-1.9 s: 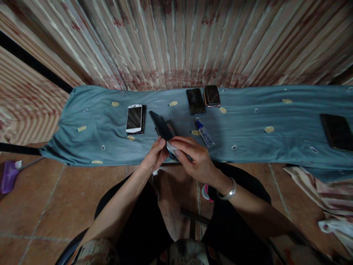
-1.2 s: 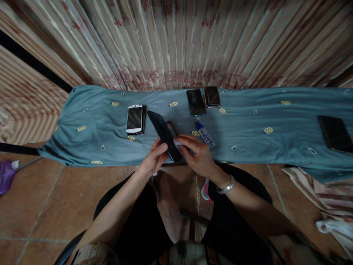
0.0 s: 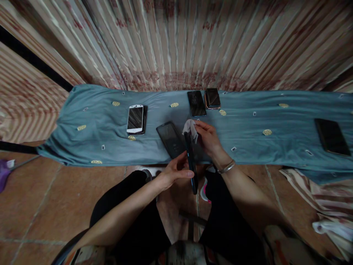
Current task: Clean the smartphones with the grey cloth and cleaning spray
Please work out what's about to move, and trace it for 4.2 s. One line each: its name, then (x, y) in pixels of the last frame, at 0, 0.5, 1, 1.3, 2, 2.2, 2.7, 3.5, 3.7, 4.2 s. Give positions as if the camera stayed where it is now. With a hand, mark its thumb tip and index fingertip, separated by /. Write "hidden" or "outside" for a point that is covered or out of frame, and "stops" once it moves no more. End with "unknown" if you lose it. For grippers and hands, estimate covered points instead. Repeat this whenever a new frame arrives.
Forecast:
black smartphone: (191, 161) (172, 148) (170, 145) (170, 144) (166, 135) (165, 135) (172, 137) stops
translucent phone case: (170, 140) (170, 140) (170, 140) (170, 140) (170, 140) (170, 140) hidden hidden hidden (182, 147)
left hand: (195, 173)/(197, 153) (176, 157)/(176, 141) (175, 152)/(174, 140) (175, 151)/(174, 139) (175, 146)/(170, 136) (172, 145)/(168, 134) (165, 143)/(163, 137) (168, 148)/(163, 140) stops
right hand: (192, 125)/(187, 123) (192, 129)/(188, 127) (190, 132)/(185, 129) (190, 132)/(185, 129) (170, 157)/(169, 140) (172, 155)/(168, 142) (183, 142)/(179, 138) (185, 141)/(180, 139) (183, 142)/(179, 138) (182, 157)/(179, 136)

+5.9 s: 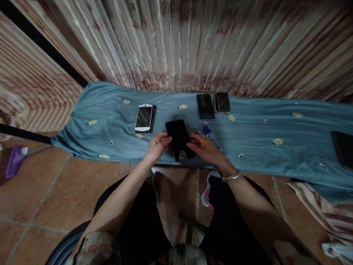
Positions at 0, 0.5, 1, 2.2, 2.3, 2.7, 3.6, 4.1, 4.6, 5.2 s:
black smartphone: (178, 136) (180, 141) (178, 143) (179, 137) (178, 136) (177, 132) (179, 126) (176, 127) (191, 117) (202, 105)
left hand: (175, 139)/(169, 137) (176, 142)/(170, 141) (171, 133)/(169, 132) (176, 138)/(172, 140) (175, 136)/(171, 140) (174, 133)/(170, 137) (177, 129)/(173, 133) (175, 128)/(174, 129) (178, 131)/(176, 125) (175, 133)/(174, 126)
right hand: (186, 146)/(186, 139) (186, 143)/(189, 148) (184, 144)/(188, 150) (185, 147)/(185, 147) (184, 150)/(184, 148) (182, 148)/(186, 149) (180, 147)/(191, 126) (174, 144)/(187, 124) (187, 131)/(199, 120) (199, 117)/(211, 108)

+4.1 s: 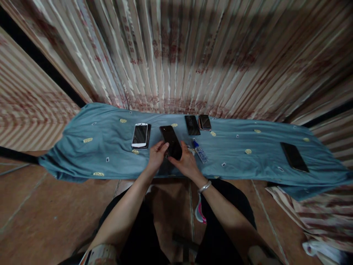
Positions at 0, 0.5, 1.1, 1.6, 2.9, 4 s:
black smartphone: (172, 142) (182, 134) (190, 124) (191, 123) (193, 123) (193, 125)
left hand: (171, 143)/(169, 144) (173, 146)/(171, 140) (171, 147)/(169, 141) (172, 148)/(171, 142) (187, 134)/(188, 131) (186, 135)/(186, 132)
right hand: (170, 157)/(180, 140) (180, 146)/(189, 136) (189, 134)/(198, 127) (188, 133)/(197, 126) (196, 137)/(190, 133) (198, 138)/(197, 136)

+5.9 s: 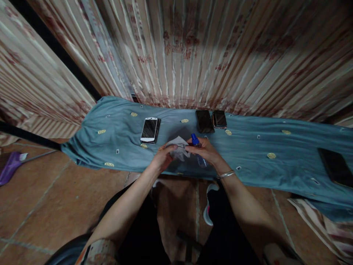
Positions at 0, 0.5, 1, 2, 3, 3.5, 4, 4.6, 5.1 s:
clear spray bottle with blue cap: (199, 149) (197, 149) (196, 149) (198, 150) (196, 154) (194, 153) (195, 154) (208, 150) (209, 149)
right hand: (185, 149)/(186, 147) (183, 150)/(183, 146) (182, 148)/(185, 146) (195, 139)/(187, 131) (187, 147)/(183, 137) (186, 149)/(182, 144) (186, 149)/(182, 142) (205, 148)/(205, 136) (185, 145)/(183, 145)

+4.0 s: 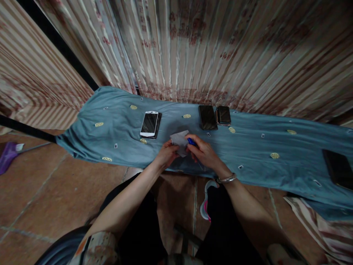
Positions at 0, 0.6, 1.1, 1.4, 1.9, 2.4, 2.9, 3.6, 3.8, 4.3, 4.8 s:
grey cloth: (180, 143) (181, 146) (181, 144) (185, 138) (186, 137) (188, 136) (195, 135) (191, 129) (193, 128) (197, 134) (199, 129)
clear spray bottle with blue cap: (197, 152) (210, 147) (213, 148) stops
white smartphone: (149, 124) (149, 124) (149, 124) (150, 124) (150, 123) (146, 122) (177, 138) (186, 149) (185, 147) (183, 140) (186, 137)
left hand: (182, 148)/(182, 140) (180, 148)/(180, 142) (179, 144)/(179, 140) (161, 131)/(151, 119) (156, 132)/(140, 118) (152, 132)/(137, 115) (177, 151)/(168, 127) (183, 161)/(181, 137) (182, 160)/(178, 134) (179, 154)/(173, 129) (181, 151)/(177, 125)
right hand: (188, 146)/(183, 138) (207, 145)/(206, 133) (187, 141)/(185, 142) (190, 135)/(189, 136) (192, 134)/(191, 135) (195, 133)/(194, 134) (197, 130)/(197, 133) (194, 135)/(189, 134) (194, 134)/(191, 132) (201, 128)/(196, 130) (200, 130)/(201, 130)

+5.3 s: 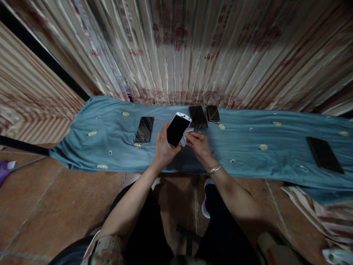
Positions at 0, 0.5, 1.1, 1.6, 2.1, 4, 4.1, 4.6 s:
grey cloth: (186, 136) (192, 135) (181, 141) (171, 158) (170, 162) (167, 143) (165, 147) (168, 150)
white smartphone: (178, 130) (182, 131) (170, 142) (159, 139) (161, 138) (169, 150) (168, 148) (164, 143)
left hand: (178, 144)/(168, 122) (177, 135)/(169, 123) (159, 128)/(175, 128) (147, 128)/(162, 125) (150, 129)/(162, 129) (161, 137)/(172, 135) (159, 136)/(170, 135) (153, 133)/(172, 135)
right hand: (184, 133)/(185, 135) (187, 136)/(189, 138) (178, 143)/(177, 143) (170, 153)/(172, 158) (167, 158)/(169, 165) (173, 157)/(161, 151) (170, 161)/(160, 155) (172, 162)/(164, 159)

